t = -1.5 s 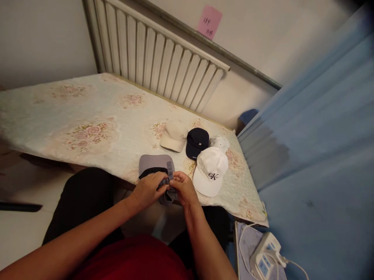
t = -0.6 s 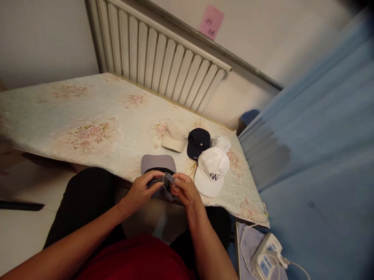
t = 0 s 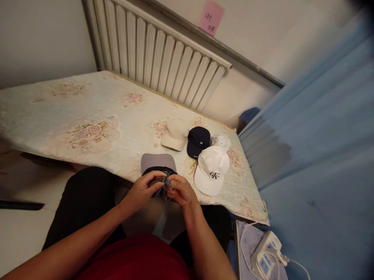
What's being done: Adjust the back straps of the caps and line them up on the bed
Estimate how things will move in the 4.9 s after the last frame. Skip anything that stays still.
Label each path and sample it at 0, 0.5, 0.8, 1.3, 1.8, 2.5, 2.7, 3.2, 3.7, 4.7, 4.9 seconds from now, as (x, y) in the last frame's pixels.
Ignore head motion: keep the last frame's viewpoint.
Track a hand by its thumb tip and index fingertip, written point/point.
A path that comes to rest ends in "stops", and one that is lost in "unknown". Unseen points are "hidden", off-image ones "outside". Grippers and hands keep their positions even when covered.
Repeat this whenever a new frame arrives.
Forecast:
left hand: (162, 182)/(165, 177) (164, 183)/(166, 178) (164, 185)/(167, 181) (165, 185)/(166, 180) (163, 182)/(160, 184) (159, 187)/(154, 189) (158, 188)/(155, 190) (158, 188)/(153, 190) (153, 188)/(149, 186) (149, 185)/(145, 183) (151, 185)/(146, 184)
right hand: (172, 182)/(169, 182) (169, 181)/(168, 182) (170, 178)/(171, 179) (168, 180)/(165, 177) (164, 189)/(164, 182) (167, 191)/(164, 186) (168, 191)/(165, 187) (167, 192)/(166, 186) (169, 194)/(168, 183) (170, 186)/(169, 182) (171, 186)/(169, 183)

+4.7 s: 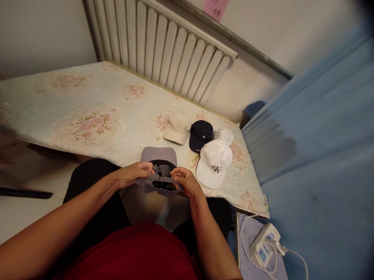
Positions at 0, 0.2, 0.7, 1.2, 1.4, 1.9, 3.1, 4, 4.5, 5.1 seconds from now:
left hand: (152, 176)/(148, 174) (153, 176)/(148, 175) (157, 178)/(153, 176) (160, 180)/(155, 179) (161, 182)/(156, 180) (160, 186)/(161, 180) (163, 187)/(161, 189) (166, 184)/(162, 185) stops
right hand: (173, 178)/(171, 174) (173, 178)/(172, 175) (168, 184)/(165, 179) (163, 186)/(162, 179) (162, 187)/(161, 180) (166, 182)/(166, 179) (168, 179)/(167, 179) (168, 181)/(168, 181) (168, 181)/(167, 182) (168, 185)/(166, 182)

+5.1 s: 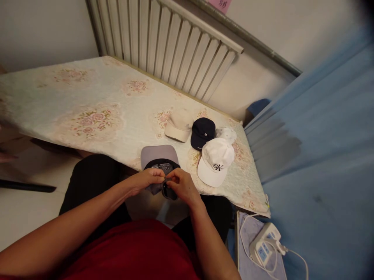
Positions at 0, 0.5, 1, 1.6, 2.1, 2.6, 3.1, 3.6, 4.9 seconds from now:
left hand: (167, 179)/(163, 181) (167, 182)/(164, 184) (164, 183)/(164, 185) (165, 183)/(164, 183) (167, 182)/(161, 183) (164, 181)/(158, 182) (165, 176)/(159, 180) (163, 183)/(161, 179) (159, 188)/(153, 194)
right hand: (169, 182)/(167, 179) (167, 184)/(167, 183) (165, 187)/(164, 181) (168, 188)/(164, 181) (168, 187)/(165, 181) (167, 186)/(164, 180) (167, 187)/(164, 181) (168, 187)/(166, 182) (176, 185)/(172, 184)

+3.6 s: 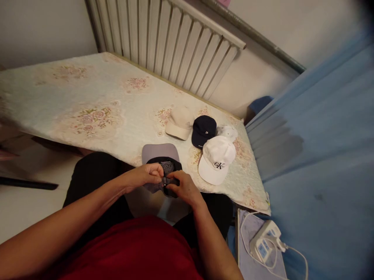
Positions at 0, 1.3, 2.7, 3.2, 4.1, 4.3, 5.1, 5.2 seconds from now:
gray baseball cap: (162, 169) (161, 170) (164, 152) (174, 144) (164, 143) (165, 143) (162, 150) (162, 151)
left hand: (164, 180)/(162, 177) (160, 186)/(154, 191) (161, 130)/(166, 134) (149, 133)/(166, 137) (155, 133)/(163, 126) (154, 132)/(161, 125) (156, 135)/(166, 135) (156, 136)/(166, 135)
right hand: (169, 185)/(167, 180) (177, 183)/(173, 182) (189, 135)/(189, 136) (202, 124)/(204, 123) (178, 144)/(179, 138) (178, 144)/(181, 137) (176, 148)/(182, 140) (176, 149)/(182, 140)

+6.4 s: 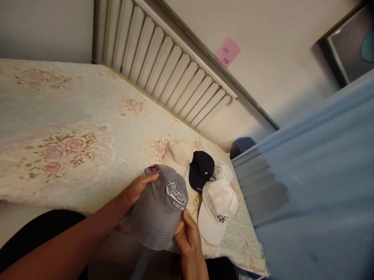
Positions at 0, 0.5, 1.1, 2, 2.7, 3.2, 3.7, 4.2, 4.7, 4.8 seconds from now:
gray baseball cap: (160, 205) (158, 195) (158, 193) (162, 182) (170, 184) (172, 182) (174, 184) (179, 186) (179, 189) (180, 190)
left hand: (161, 178)/(167, 176) (158, 172)/(163, 168) (157, 171)/(162, 167) (156, 168)/(161, 166) (152, 164)/(158, 160) (155, 168)/(161, 159) (158, 176)/(164, 167) (158, 173)/(165, 164) (158, 173)/(163, 170) (157, 171)/(162, 170)
right hand: (183, 210)/(181, 204) (175, 211)/(171, 208) (173, 212)/(171, 208) (156, 216)/(158, 205) (183, 205)/(174, 205) (189, 206)/(181, 197) (183, 187)/(183, 175) (190, 194)/(190, 182) (183, 192)/(186, 179) (184, 194)/(186, 181)

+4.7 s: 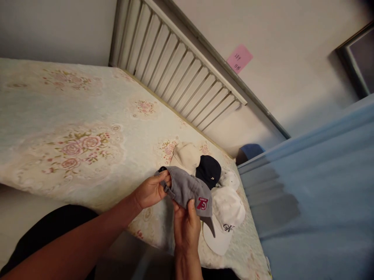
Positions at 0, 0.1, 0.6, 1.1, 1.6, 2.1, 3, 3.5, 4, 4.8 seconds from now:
gray baseball cap: (189, 193) (190, 194) (192, 196) (192, 198) (195, 206) (199, 227) (210, 265) (212, 267) (202, 245) (195, 249)
left hand: (169, 175)/(174, 173) (168, 173)/(173, 172) (162, 167)/(175, 170) (166, 173)/(175, 174) (167, 182)/(176, 182) (171, 200)/(180, 206) (198, 239)/(205, 231) (200, 240)/(206, 220) (191, 226)/(194, 205) (180, 214)/(186, 214)
right hand: (194, 197)/(195, 184) (194, 198)/(195, 185) (200, 202)/(202, 190) (207, 207)/(205, 193) (217, 217)/(211, 201) (231, 240)/(219, 220) (246, 267)/(232, 247) (244, 265)/(234, 246) (229, 245)/(216, 227) (232, 255)/(217, 234)

